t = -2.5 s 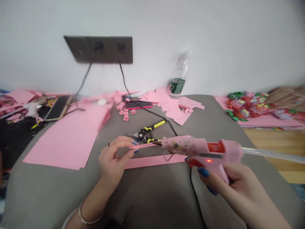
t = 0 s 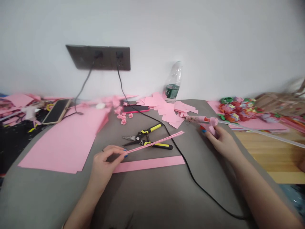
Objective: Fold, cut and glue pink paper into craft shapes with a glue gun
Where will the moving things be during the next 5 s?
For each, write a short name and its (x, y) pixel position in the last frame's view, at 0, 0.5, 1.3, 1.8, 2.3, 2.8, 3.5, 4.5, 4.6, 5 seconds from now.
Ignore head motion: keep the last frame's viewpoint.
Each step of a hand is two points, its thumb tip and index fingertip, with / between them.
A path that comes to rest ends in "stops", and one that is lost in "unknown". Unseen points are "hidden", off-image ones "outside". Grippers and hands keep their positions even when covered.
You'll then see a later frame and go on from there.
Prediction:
narrow folded pink paper strip: (155, 142) (155, 143) (175, 151) (177, 155) (178, 156) (180, 157) (182, 156) (183, 158) stops
left hand: (125, 153)/(125, 155) (125, 152)/(125, 155) (139, 155)/(138, 158) (140, 158)/(141, 160) (141, 160)/(143, 162) (143, 162)/(145, 164) (144, 162)/(145, 163) (144, 163)/(146, 167) stops
right hand: (203, 131)/(207, 132) (216, 141)/(221, 146) (155, 151)/(156, 155) (161, 155)/(157, 161) (160, 156)/(157, 162) (161, 156)/(159, 166) (163, 154)/(160, 165) (164, 158)/(160, 167) stops

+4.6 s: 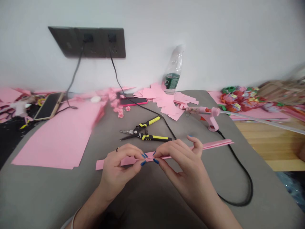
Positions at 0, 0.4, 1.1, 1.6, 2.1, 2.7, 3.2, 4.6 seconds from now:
narrow folded pink paper strip: (183, 151) (184, 151) (186, 152) (189, 143) (175, 127) (170, 127) (164, 120) (154, 99)
black and yellow pliers: (138, 132) (138, 132) (138, 132) (138, 132) (138, 132) (138, 132) (138, 132) (146, 127)
left hand: (142, 158)/(144, 162) (142, 159)/(144, 163) (141, 162)/(145, 167) (144, 156)/(146, 160) (141, 132)/(143, 135) (141, 130)/(142, 133) (131, 124)/(133, 127) (116, 115)/(115, 116)
right hand: (162, 152)/(158, 161) (163, 153)/(158, 161) (164, 153)/(159, 164) (164, 145)/(162, 158) (154, 128)/(153, 135) (151, 128)/(151, 133) (155, 131)/(154, 131) (150, 134)/(148, 122)

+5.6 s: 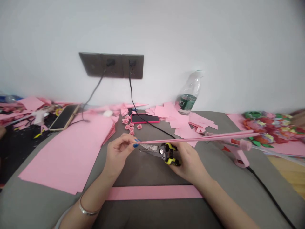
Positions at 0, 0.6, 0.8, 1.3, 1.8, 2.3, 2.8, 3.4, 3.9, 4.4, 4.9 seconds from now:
narrow folded pink paper strip: (191, 139) (194, 149) (195, 155) (194, 143) (173, 133) (187, 155) (187, 157) (187, 160) (185, 162) (181, 164) (178, 165)
black and yellow pliers: (165, 152) (168, 153) (169, 155) (168, 151) (157, 149) stops
left hand: (137, 142)/(136, 144) (139, 145)/(138, 147) (140, 146)/(139, 148) (135, 142)/(134, 144) (135, 140)/(133, 143) (146, 154)/(147, 158) (149, 160)/(150, 163) (153, 164)/(151, 165) (153, 167)/(150, 168) (154, 166)/(149, 170) (153, 166)/(148, 169)
right hand: (171, 156)/(166, 146) (171, 155)/(168, 146) (172, 156)/(168, 147) (171, 154)/(167, 144) (161, 162)/(158, 150) (164, 151)/(162, 157) (165, 153)/(163, 164) (164, 156)/(162, 168) (163, 159)/(161, 171) (163, 159)/(159, 172) (162, 161)/(159, 173)

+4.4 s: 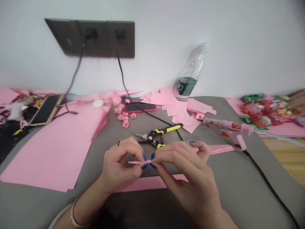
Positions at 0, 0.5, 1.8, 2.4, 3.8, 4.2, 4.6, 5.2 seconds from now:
narrow folded pink paper strip: (181, 155) (178, 157) (171, 160) (171, 159) (170, 152) (173, 118) (154, 118) (155, 118)
left hand: (149, 160)/(143, 164) (149, 160)/(143, 164) (146, 159)/(142, 164) (148, 161)/(144, 166) (143, 150)/(143, 153) (148, 119)/(148, 118) (143, 119)/(142, 118) (144, 119)/(143, 118)
right hand: (159, 151)/(156, 166) (159, 153)/(156, 167) (159, 158)/(154, 164) (160, 159)/(155, 170) (157, 149)/(153, 156) (157, 117)/(155, 120) (150, 117)/(148, 120) (151, 117)/(149, 120)

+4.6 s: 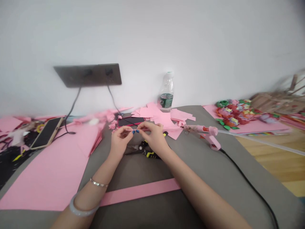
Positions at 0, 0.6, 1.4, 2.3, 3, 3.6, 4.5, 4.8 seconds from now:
narrow folded pink paper strip: (142, 130) (143, 131) (146, 130) (147, 131) stops
left hand: (133, 132)/(133, 132) (134, 132)/(133, 132) (135, 133)/(134, 133) (134, 134)/(134, 133) (133, 134)/(134, 134) (132, 138)/(132, 140) (135, 141)/(135, 142) (135, 140)/(134, 143)
right hand: (139, 130)/(138, 132) (140, 130)/(138, 132) (140, 131)/(139, 133) (140, 132)/(139, 133) (140, 132)/(139, 134) (140, 132)/(139, 138) (139, 136)/(138, 141) (139, 135)/(138, 141)

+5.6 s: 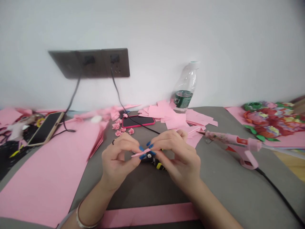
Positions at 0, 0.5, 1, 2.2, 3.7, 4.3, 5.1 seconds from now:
narrow folded pink paper strip: (164, 142) (165, 143) (165, 144) (158, 145) (157, 145) (159, 144) (155, 143)
left hand: (144, 152)/(142, 154) (143, 152)/(143, 155) (140, 150)/(142, 155) (137, 149)/(140, 154) (139, 148)/(137, 148) (136, 146)/(137, 149) (132, 143)/(132, 145)
right hand: (154, 143)/(152, 154) (153, 144)/(152, 154) (153, 144)/(151, 154) (150, 144)/(151, 147) (152, 141)/(150, 148) (151, 141)/(150, 148) (152, 141)/(148, 144)

